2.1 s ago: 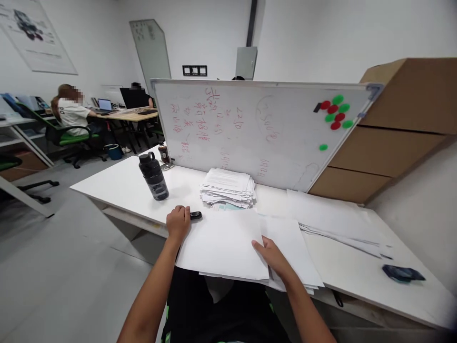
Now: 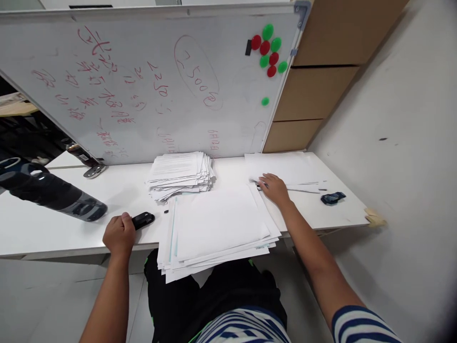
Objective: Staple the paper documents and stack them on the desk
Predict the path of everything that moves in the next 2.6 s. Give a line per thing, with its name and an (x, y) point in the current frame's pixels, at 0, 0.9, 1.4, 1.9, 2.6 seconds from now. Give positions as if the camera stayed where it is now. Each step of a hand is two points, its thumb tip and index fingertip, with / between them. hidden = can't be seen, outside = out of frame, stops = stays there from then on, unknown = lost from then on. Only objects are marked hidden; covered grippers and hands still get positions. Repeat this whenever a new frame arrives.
white paper sheet: (284, 170) (284, 170) (295, 168) stops
right hand: (261, 182)/(259, 178) (266, 183)/(268, 178) (274, 182)/(270, 178) (266, 183)/(273, 176) (273, 185)/(269, 178)

